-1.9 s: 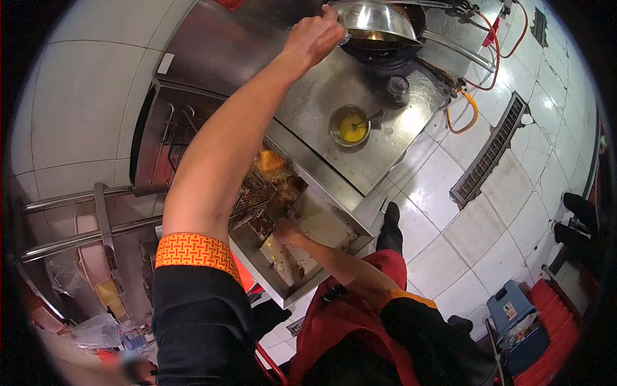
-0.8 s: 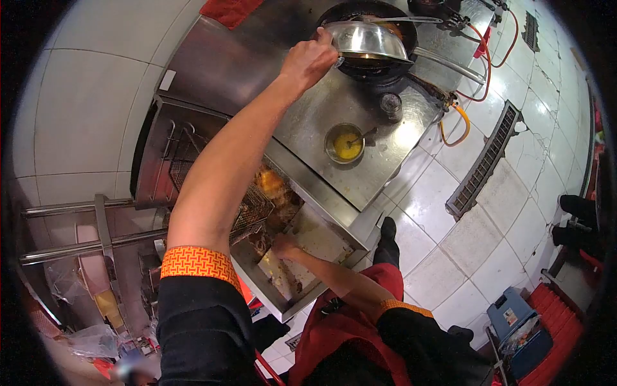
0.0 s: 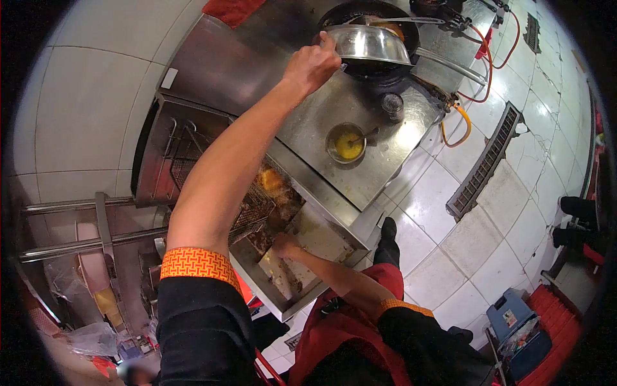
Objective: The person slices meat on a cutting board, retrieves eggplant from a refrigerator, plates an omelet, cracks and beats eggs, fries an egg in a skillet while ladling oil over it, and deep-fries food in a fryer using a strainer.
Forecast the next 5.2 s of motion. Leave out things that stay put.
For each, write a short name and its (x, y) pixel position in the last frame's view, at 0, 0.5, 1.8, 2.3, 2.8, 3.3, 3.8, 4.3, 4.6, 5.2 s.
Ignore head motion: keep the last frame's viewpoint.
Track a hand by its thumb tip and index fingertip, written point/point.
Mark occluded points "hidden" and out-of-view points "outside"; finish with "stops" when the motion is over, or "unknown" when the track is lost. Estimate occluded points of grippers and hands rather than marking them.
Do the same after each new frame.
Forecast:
stainless steel mixing bowl: (368, 45) (367, 45) (168, 42) (147, 250) (213, 281) (213, 281) (213, 281) hidden hidden hidden
round perforated metal strainer tray: hidden hidden hidden hidden (162, 243) (162, 243) (152, 254) (212, 288) (209, 283) (211, 282)
small mesh frying strainer: hidden hidden (254, 204) (237, 229) (231, 242) (232, 237) (227, 236) (235, 237) (230, 243) (232, 244)
small fried food scrap: hidden hidden hidden hidden hidden hidden (162, 253) (222, 293) (218, 286) (218, 286)
left hand: (323, 59)/(321, 46) (324, 59)/(318, 41) (121, 106)/(124, 107) (151, 289)/(156, 292) (210, 304)/(215, 308) (167, 266)/(176, 262) (163, 273)/(169, 272) (219, 316)/(224, 313) (213, 309)/(223, 313) (207, 320)/(215, 327)
right hand: (282, 251)/(284, 250) (281, 250)/(284, 249) (273, 244)/(280, 247) (272, 247)/(274, 250) (262, 262)/(265, 264) (263, 261)/(264, 265) (258, 266)/(259, 267) (265, 266)/(270, 264) (261, 269)/(265, 271) (261, 269)/(264, 270)

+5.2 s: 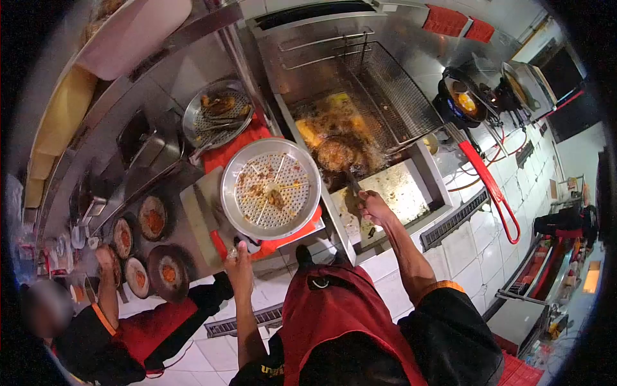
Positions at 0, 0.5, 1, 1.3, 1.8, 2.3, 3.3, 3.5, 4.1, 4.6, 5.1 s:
small mesh frying strainer: (335, 155) (334, 155) (330, 139) (335, 121) (332, 127) (334, 139) (334, 149) (336, 149) (335, 152) stops
small fried food scrap: (276, 200) (276, 200) (276, 200) (276, 200) (276, 200) (276, 200) (270, 202) (268, 205) (261, 215) stops
left hand: (242, 243)/(246, 258) (242, 250)/(245, 261) (240, 256)/(245, 265) (234, 267)/(239, 277) (236, 269)/(240, 275) (238, 268)/(242, 277) (273, 214)/(268, 208) (266, 217)/(260, 214) (229, 225)/(236, 224) (204, 250)/(215, 247) (205, 254)/(215, 252)
right hand: (361, 194)/(361, 197) (360, 195)/(358, 197) (356, 178)/(354, 179) (353, 157)/(352, 160) (353, 160)/(348, 162) (353, 177)/(353, 180) (361, 186)/(361, 189) (362, 187)/(362, 190) (360, 190)/(360, 192) stops

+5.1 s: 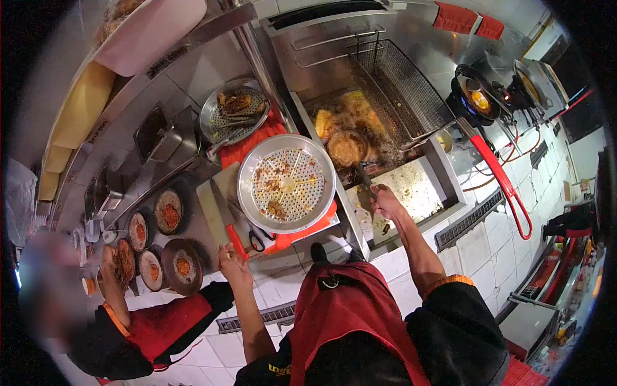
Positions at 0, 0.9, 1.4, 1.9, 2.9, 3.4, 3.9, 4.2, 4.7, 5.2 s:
left hand: (220, 246)/(229, 245) (223, 257)/(231, 255) (225, 258)/(234, 257) (227, 258)/(235, 258) (230, 258)/(237, 258) (231, 259)/(237, 259) (232, 260)/(238, 260) (235, 263)/(242, 263) stops

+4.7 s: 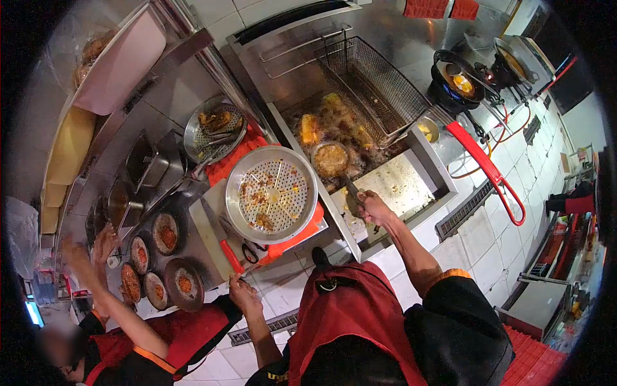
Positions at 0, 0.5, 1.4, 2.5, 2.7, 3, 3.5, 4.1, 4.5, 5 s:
small mesh frying strainer: (331, 159) (326, 154) (338, 152) (341, 151) (336, 154) (330, 156) (359, 165) (364, 169) stops
left hand: (229, 276)/(239, 275) (231, 278)/(239, 278) (233, 277)/(241, 276) (360, 189)/(362, 196) (359, 186)/(362, 195) (360, 190)/(356, 195) (369, 177)/(371, 184) (369, 175)/(372, 183) (369, 176)/(372, 183) (373, 176)/(377, 186)
right hand: (359, 194)/(358, 196) (354, 189)/(352, 193) (363, 188)/(362, 191) (353, 193)/(356, 189) (356, 195)/(354, 193) (401, 210)/(396, 209) (498, 121)/(504, 116) (501, 119)/(503, 120) (502, 118)/(503, 118) (497, 94)/(495, 86)

